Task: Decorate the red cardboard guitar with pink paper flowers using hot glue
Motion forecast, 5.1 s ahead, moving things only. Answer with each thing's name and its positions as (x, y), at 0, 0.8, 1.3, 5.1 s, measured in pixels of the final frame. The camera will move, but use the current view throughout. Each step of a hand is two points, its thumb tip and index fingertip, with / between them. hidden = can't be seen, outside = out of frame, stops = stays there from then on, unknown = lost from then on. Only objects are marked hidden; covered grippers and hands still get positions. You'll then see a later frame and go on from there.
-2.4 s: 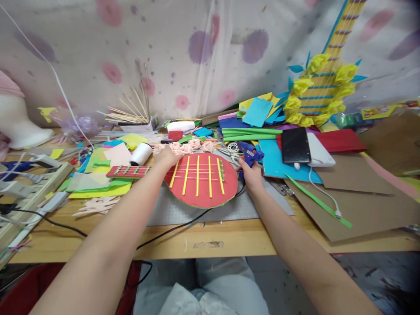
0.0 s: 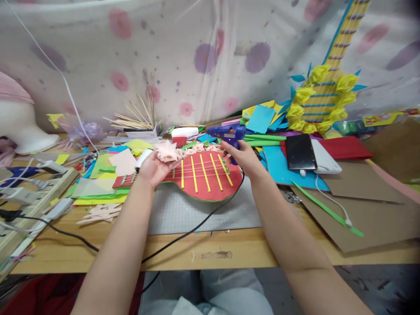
blue hot glue gun: (229, 136) (207, 154) (206, 155) (204, 162)
pink paper flower: (167, 152) (174, 159) (176, 160) hidden
left hand: (161, 149)/(169, 144) (169, 152)/(180, 151) (171, 153)/(179, 151) unknown
right hand: (222, 142)/(225, 147) (201, 162)/(209, 169) (200, 163)/(206, 167) (198, 173)/(209, 174)

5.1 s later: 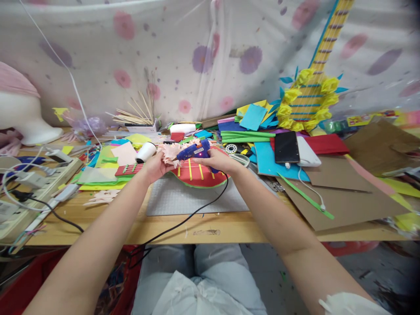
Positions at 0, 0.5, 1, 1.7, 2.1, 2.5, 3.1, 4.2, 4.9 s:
blue hot glue gun: (198, 151) (198, 149) (194, 149) (195, 149) (234, 145) (245, 151) stops
pink paper flower: hidden hidden (169, 156) (170, 157) (166, 155) (181, 166) (182, 168) (183, 172) (183, 175)
right hand: (191, 160)/(202, 163) (191, 157)/(199, 161) (189, 158)/(199, 160) (189, 159)/(196, 160) (229, 146)/(225, 152) (244, 150)/(238, 156) stops

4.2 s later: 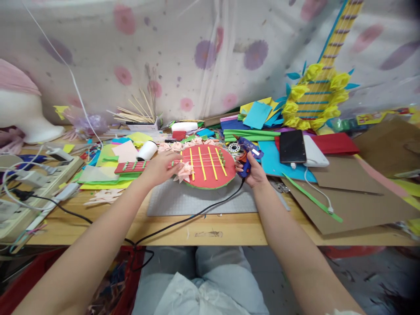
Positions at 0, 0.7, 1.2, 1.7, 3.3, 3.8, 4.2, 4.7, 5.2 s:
pink paper flower: (165, 148) (165, 148) (165, 148) (165, 148) (165, 148) (165, 148) (165, 148) (170, 146) (156, 141)
left hand: (180, 163)/(183, 159) (182, 172)/(187, 171) (181, 165)/(184, 159) (180, 170)/(179, 158) unknown
right hand: (248, 152)/(242, 156) (250, 151)/(244, 156) (249, 151)/(245, 156) (251, 151)/(245, 155) (244, 154)/(240, 158) (248, 151)/(243, 155) (246, 148)/(243, 154) (240, 150)/(239, 154) (241, 149)/(239, 154)

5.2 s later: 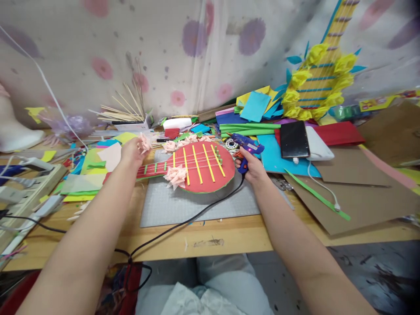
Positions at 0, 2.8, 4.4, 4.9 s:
blue hot glue gun: (247, 147) (186, 153) stops
pink paper flower: (144, 144) (153, 162) stops
left hand: (142, 141)/(140, 138) (149, 145)/(151, 152) (144, 147)/(150, 149) unknown
right hand: (240, 147)/(238, 153) (177, 166)/(185, 165) (176, 164)/(188, 165) (174, 167)/(183, 165)

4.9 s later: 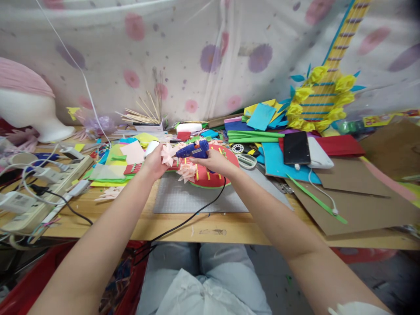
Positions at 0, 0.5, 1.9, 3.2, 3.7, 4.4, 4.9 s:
blue hot glue gun: (196, 150) (195, 147) (196, 145) (252, 153) (253, 153) (256, 154) (256, 155)
pink paper flower: (169, 156) (170, 156) (172, 157) (211, 179) stops
right hand: (189, 160)/(195, 160) (187, 157)/(195, 160) (188, 156)/(195, 157) (249, 154)/(244, 159) (249, 154)/(245, 159) (253, 152)/(249, 158) (253, 152)/(249, 158)

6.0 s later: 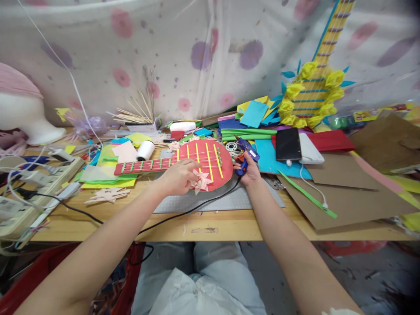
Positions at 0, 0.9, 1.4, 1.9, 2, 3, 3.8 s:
red cardboard guitar: (194, 162) (193, 163) (181, 147) (169, 137) (168, 137) (170, 155) (164, 159)
blue hot glue gun: (247, 152) (247, 154) (240, 156) (227, 164) stops
pink paper flower: hidden (180, 171) (167, 161) (164, 150) (164, 149) (165, 167) hidden
pink paper flower: (201, 180) (199, 177) (187, 160) (183, 143) (183, 142) (184, 163) (180, 164)
thin wooden stick: hidden hidden hidden hidden hidden (214, 123) (184, 162)
left hand: (189, 180)/(197, 184) (160, 176)/(165, 153) (152, 166)/(149, 148) (154, 163)/(141, 148) (154, 163)/(141, 149) (149, 178)/(144, 161) (173, 173)/(177, 171)
right hand: (243, 150)/(241, 155) (238, 154)/(240, 156) (231, 159)/(234, 161) (225, 160)/(228, 163) (234, 147)/(232, 154) (223, 137)/(220, 137) (183, 169)/(183, 168)

